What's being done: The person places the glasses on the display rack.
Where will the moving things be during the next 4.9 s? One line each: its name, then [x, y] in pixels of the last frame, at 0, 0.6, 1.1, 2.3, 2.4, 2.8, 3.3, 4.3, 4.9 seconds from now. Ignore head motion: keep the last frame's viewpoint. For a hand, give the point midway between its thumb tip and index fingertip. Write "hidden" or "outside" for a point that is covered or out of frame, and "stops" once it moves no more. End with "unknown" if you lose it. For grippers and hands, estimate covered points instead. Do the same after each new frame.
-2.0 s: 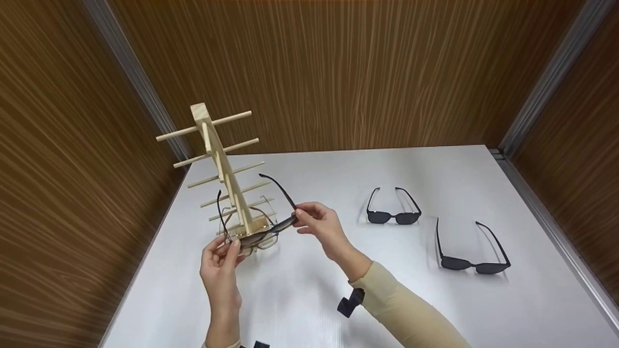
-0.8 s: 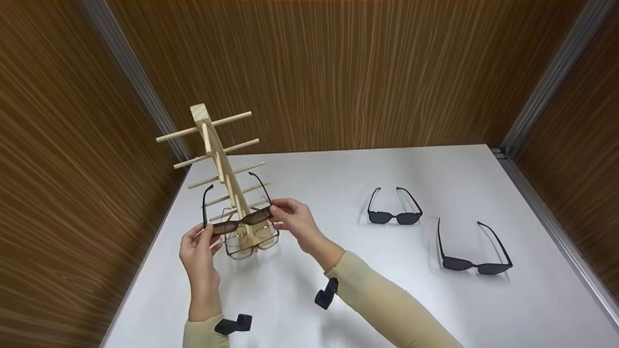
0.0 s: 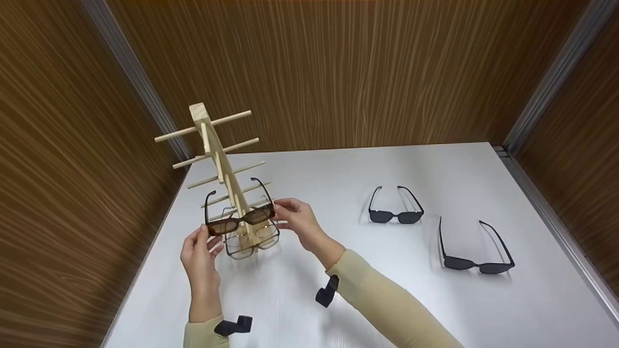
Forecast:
left hand: [211, 223] [211, 236] [231, 240] [295, 247] [298, 247] [308, 246] [319, 242] [343, 236] [355, 228]
right hand: [279, 203] [292, 209] [305, 214] [342, 227] [345, 227] [357, 228] [375, 230] [409, 229] [421, 223]

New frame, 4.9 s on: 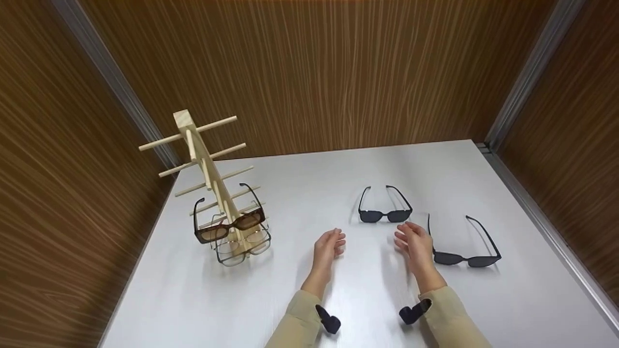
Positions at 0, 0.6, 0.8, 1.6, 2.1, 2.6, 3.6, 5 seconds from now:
black sunglasses: [385, 214] [385, 214] [385, 214] [385, 215] [383, 215] [377, 217] [372, 223] [363, 230]
left hand: [346, 229] [357, 221] [360, 219] [364, 209] [366, 211] [358, 210] [355, 215] [344, 223]
right hand: [410, 221] [415, 217] [417, 216] [415, 209] [412, 209] [407, 212] [402, 217] [395, 222]

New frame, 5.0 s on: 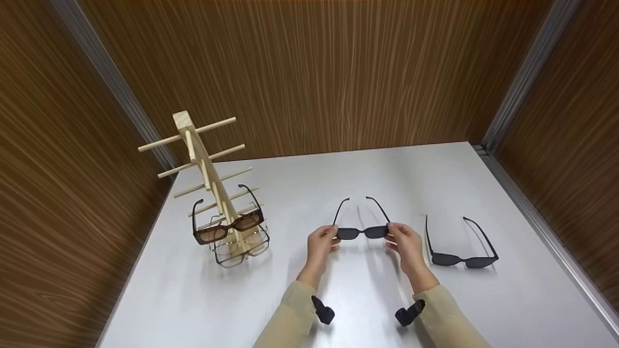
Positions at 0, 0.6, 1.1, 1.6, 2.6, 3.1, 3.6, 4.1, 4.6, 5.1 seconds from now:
black sunglasses: [362, 231] [357, 234] [353, 234] [349, 233] [338, 229] [331, 228] [318, 229] [303, 225] [286, 222] [271, 222]
left hand: [342, 224] [337, 227] [333, 228] [327, 228] [313, 225] [305, 227] [289, 229] [274, 227] [255, 228] [239, 230]
right hand: [393, 223] [388, 225] [386, 225] [382, 223] [371, 216] [365, 214] [351, 212] [338, 206] [321, 201] [306, 198]

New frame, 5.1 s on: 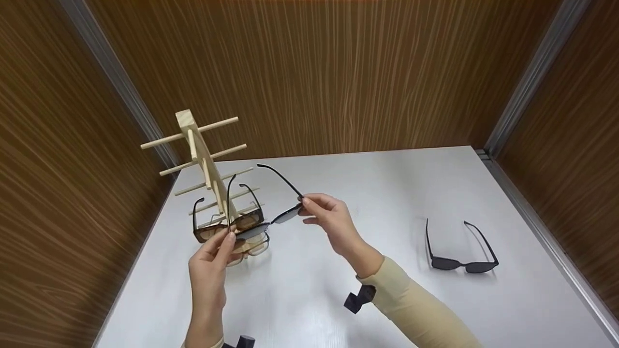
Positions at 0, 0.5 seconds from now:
black sunglasses: [271, 222] [254, 223]
left hand: [238, 229] [219, 228]
right hand: [306, 199] [288, 197]

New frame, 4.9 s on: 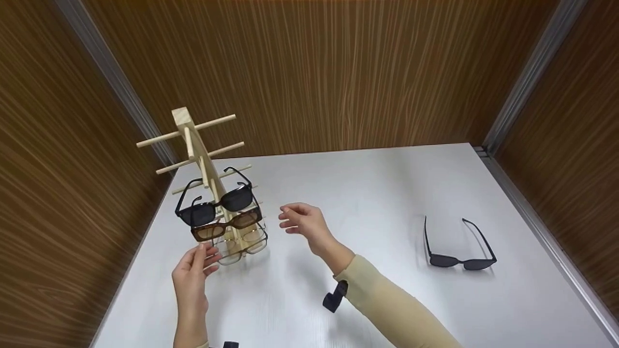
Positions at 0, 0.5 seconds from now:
left hand: [212, 240] [231, 244]
right hand: [287, 207] [304, 215]

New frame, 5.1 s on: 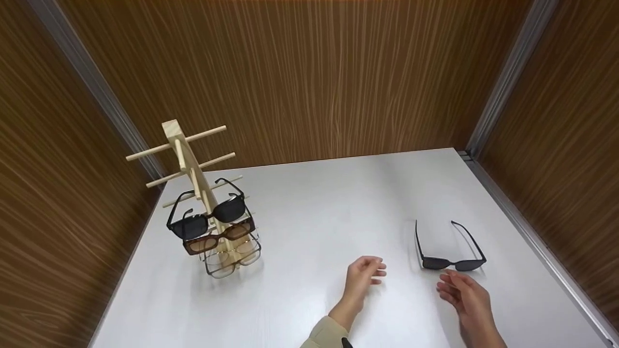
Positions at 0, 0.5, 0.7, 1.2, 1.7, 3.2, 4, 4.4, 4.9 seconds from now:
black sunglasses: [453, 263] [453, 263] [453, 263] [453, 263] [453, 263] [446, 260] [436, 259] [432, 259] [424, 257]
left hand: [386, 257] [403, 259] [410, 261] [420, 252] [424, 251] [422, 251] [413, 249] [408, 248] [400, 246]
right hand: [453, 268] [478, 270] [484, 269] [495, 266] [493, 261] [478, 255] [469, 252] [466, 252] [458, 251]

